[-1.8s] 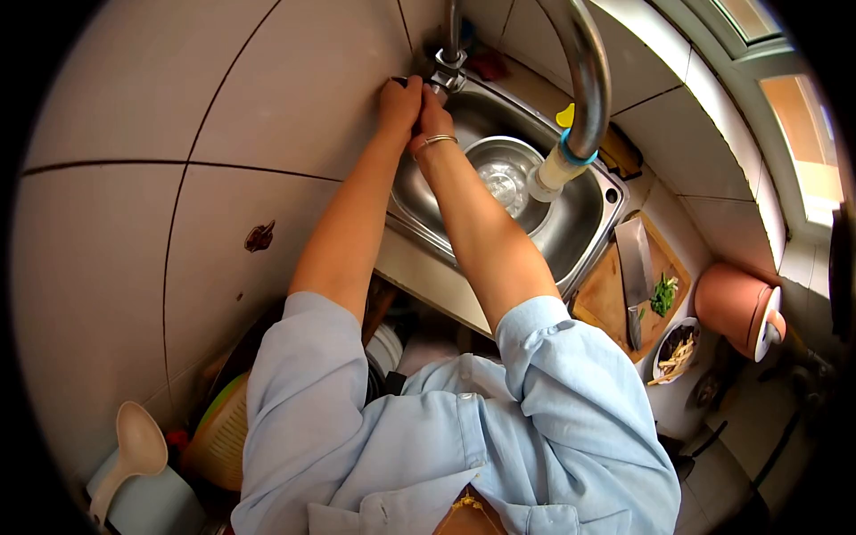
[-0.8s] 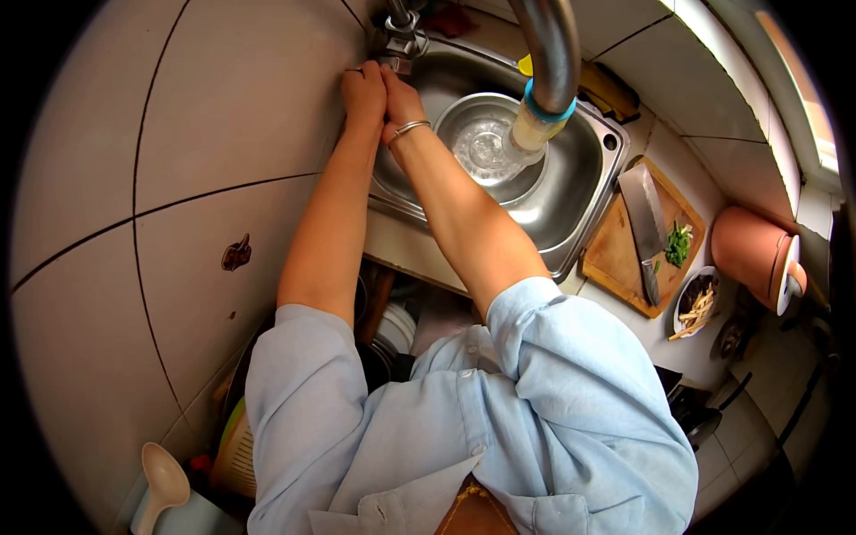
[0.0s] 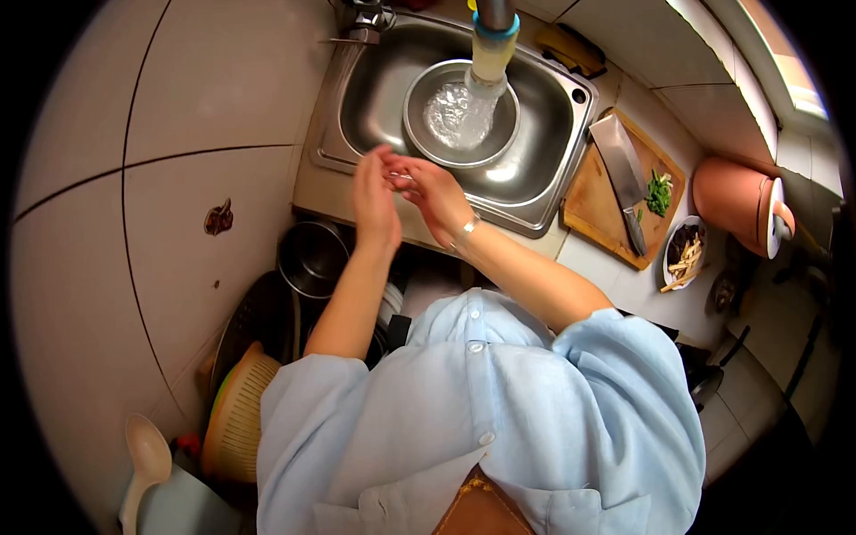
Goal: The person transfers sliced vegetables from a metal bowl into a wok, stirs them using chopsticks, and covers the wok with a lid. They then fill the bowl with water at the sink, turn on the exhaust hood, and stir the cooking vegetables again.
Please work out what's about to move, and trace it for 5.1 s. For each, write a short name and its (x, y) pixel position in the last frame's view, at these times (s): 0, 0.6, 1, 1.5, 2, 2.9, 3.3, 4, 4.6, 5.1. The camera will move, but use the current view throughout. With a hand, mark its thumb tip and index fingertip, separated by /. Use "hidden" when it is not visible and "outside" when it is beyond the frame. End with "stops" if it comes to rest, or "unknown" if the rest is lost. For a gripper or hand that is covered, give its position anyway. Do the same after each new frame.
left hand: (371, 158)/(387, 148) (442, 197)/(457, 192) (438, 202)/(454, 196) (442, 205)/(458, 199) (439, 200)/(456, 195) (479, 235)/(491, 224) (485, 246)/(483, 232) (492, 278)/(486, 250) (512, 335)/(507, 310) (524, 338)/(524, 314)
right hand: (411, 169)/(394, 162) (513, 184)/(496, 165) (511, 183)/(496, 174) (508, 183)/(495, 179) (504, 182)/(497, 178) (551, 224)/(527, 223) (560, 225)/(546, 214) (562, 255)/(553, 237) (557, 309)/(547, 293) (572, 320)/(567, 308)

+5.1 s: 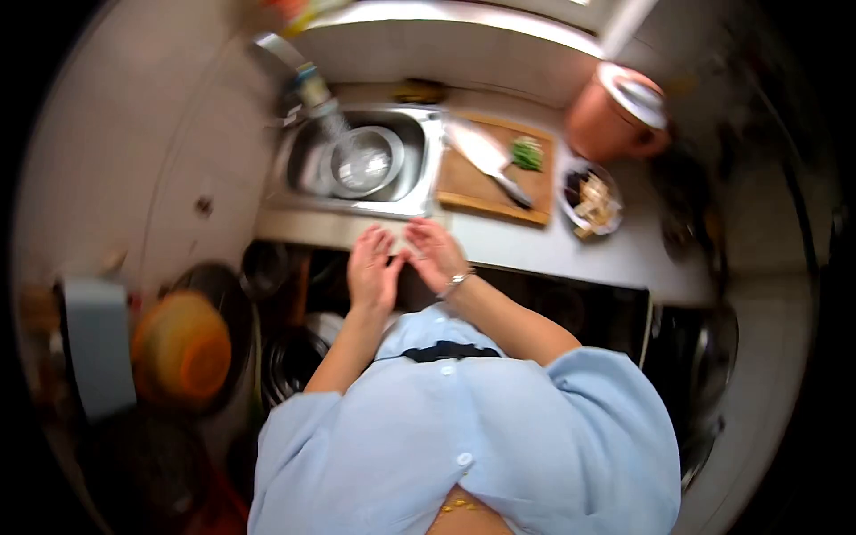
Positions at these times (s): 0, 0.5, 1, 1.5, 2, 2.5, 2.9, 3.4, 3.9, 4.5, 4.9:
left hand: (372, 237)/(374, 226) (394, 186)/(408, 177) (395, 191)/(408, 182) (370, 207)/(381, 198) (357, 207)/(366, 200) (280, 155)/(285, 152) (272, 126)/(276, 125) (268, 116)/(272, 113) (268, 116)/(273, 113) (326, 156)/(332, 153) (328, 161)/(330, 158)
right hand: (420, 225)/(414, 219) (465, 186)/(453, 185) (469, 192)/(452, 187) (434, 198)/(417, 198) (413, 196)/(397, 197) (307, 146)/(303, 148) (290, 125)/(287, 124) (281, 116)/(277, 116) (283, 119)/(277, 118) (358, 162)/(354, 161) (392, 158)/(389, 156)

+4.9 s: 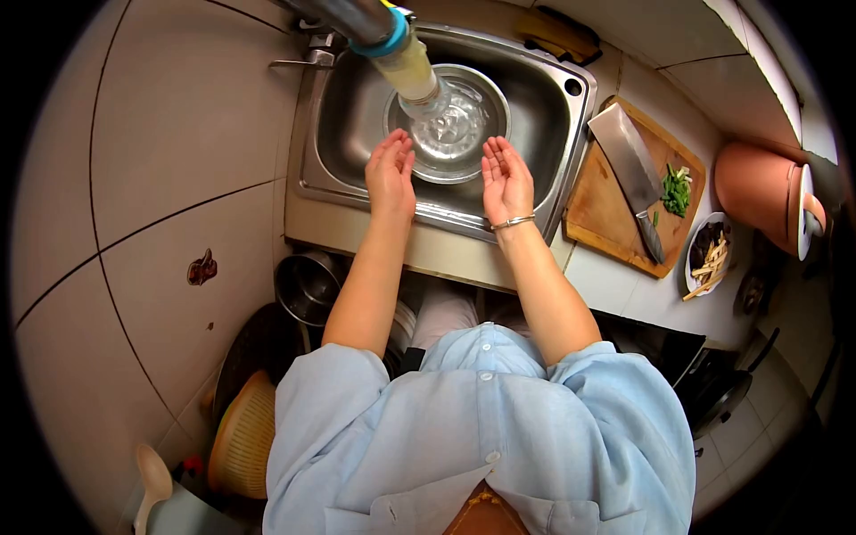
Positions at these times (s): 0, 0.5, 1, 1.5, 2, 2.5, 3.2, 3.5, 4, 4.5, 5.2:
large steel bowl: (447, 123) (449, 124) (446, 123) (446, 126) (450, 134) (448, 140) (449, 145) (455, 150) (553, 195) (695, 313) (716, 331)
left hand: (397, 142)/(398, 131) (376, 113)/(379, 111) (374, 112)/(375, 109) (361, 127)/(362, 119) (362, 136)/(365, 126) (358, 144)/(359, 131) (358, 148)/(362, 134) (362, 153)/(367, 135) (465, 180)/(474, 158) (672, 275)/(680, 262) (726, 308)/(728, 305)
right hand: (508, 150)/(499, 139) (516, 125)/(509, 119) (512, 120)/(503, 113) (533, 119)/(521, 110) (540, 124)/(530, 112) (541, 129)/(529, 115) (540, 137)/(532, 123) (544, 143)/(534, 127) (628, 209)/(621, 189) (718, 343)/(721, 327) (713, 356)/(715, 345)

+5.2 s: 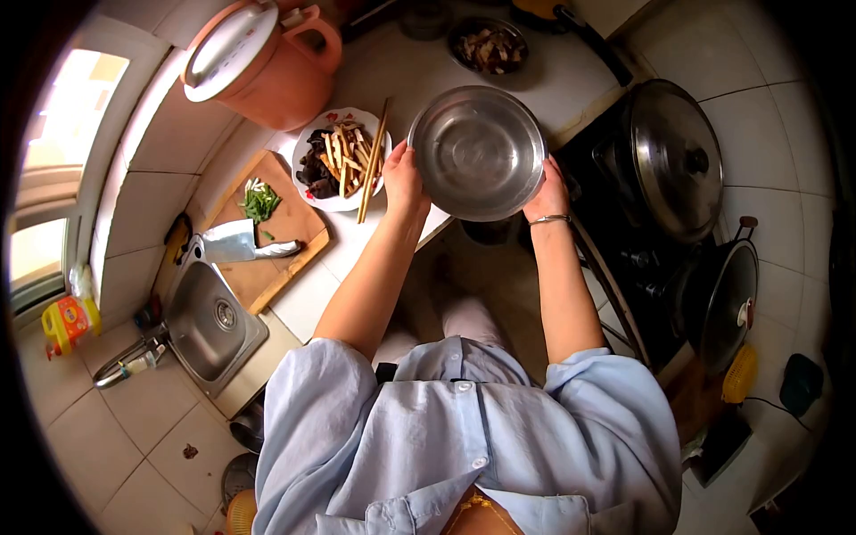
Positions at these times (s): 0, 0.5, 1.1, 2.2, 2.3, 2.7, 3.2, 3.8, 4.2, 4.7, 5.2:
large steel bowl: (476, 152) (478, 135) stops
small metal bowl of sliced meat: (488, 48) (488, 48) (488, 48) (490, 29) (490, 29) (487, 34) (457, 29) stops
small round lidded jar: (424, 17) (424, 17) (424, 17) (424, 17) (424, 17) (420, 14) (420, 12) (377, 35) (385, 35) stops
left hand: (411, 144)/(419, 134) (419, 125)/(425, 116) (432, 72)/(426, 60) (457, 29)/(459, 29) (456, 31)/(455, 30) (446, 25)/(436, 12) (423, 22)/(399, 5) (383, 40)/(367, 39) (446, 34)/(433, 38) (435, 28)/(421, 23) (396, 92)/(398, 74)
right hand: (543, 157)/(537, 146) (541, 139)/(532, 128) (552, 102)/(554, 96) (531, 24)/(532, 25) (531, 27)/(531, 27) (520, 29)/(526, 25) (439, 4)/outside (397, 24)/(397, 16) (522, 33)/(540, 28) (492, 34)/(502, 38) (457, 93)/(450, 81)

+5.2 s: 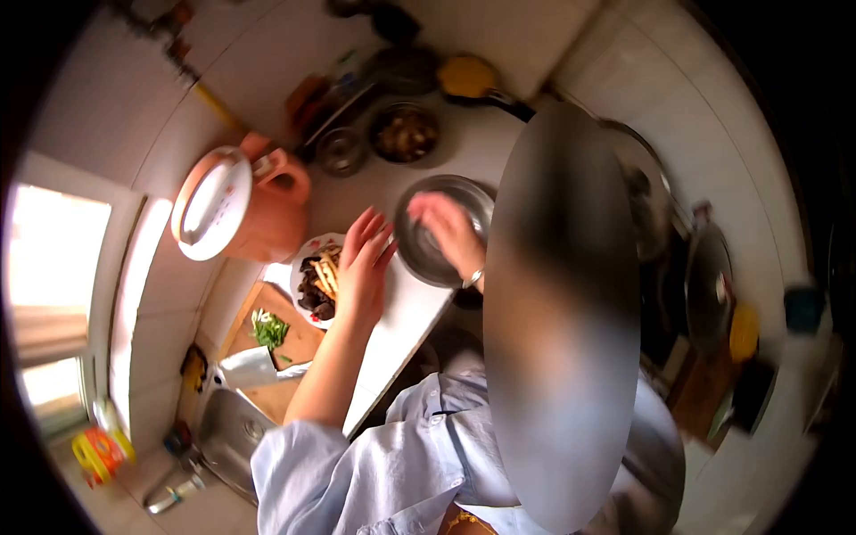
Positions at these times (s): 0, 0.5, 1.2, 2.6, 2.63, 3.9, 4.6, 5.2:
left hand: (377, 235)/(371, 211) (398, 416)/(404, 404) (533, 430)/(539, 423) unknown
right hand: (423, 214)/(415, 203) (487, 395)/(479, 393) (711, 436)/(706, 430) unknown

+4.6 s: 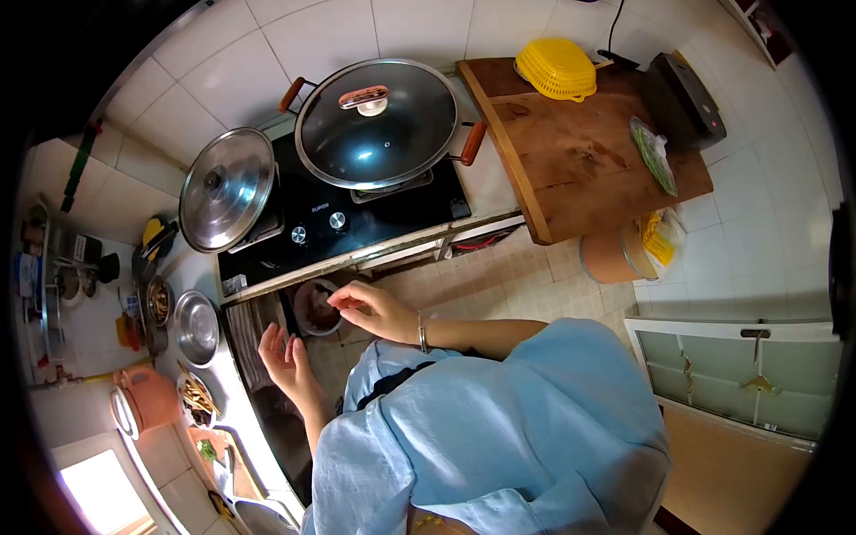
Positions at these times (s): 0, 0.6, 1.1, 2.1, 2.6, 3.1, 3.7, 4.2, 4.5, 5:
steel wok lid with black knob: (226, 189) (226, 189) (226, 189) (226, 189) (226, 189) (226, 189) (224, 194) (213, 179) (220, 145) (263, 94)
left hand: (297, 339)/(274, 327) (306, 396)/(282, 383) (313, 440)/(290, 431) (302, 441)/(280, 433) (262, 308)/(237, 297) (209, 197)/(194, 186) (209, 193)/(202, 184) (203, 169)/(199, 167) (216, 135)/(209, 133) (278, 84)/(264, 78)
right hand: (343, 314)/(334, 303) (332, 373)/(319, 357) (336, 419)/(325, 409) (324, 410)/(312, 403) (283, 291)/(273, 283) (221, 188)/(212, 173) (215, 186)/(204, 177) (207, 163)/(196, 157) (218, 127)/(208, 117) (269, 79)/(262, 59)

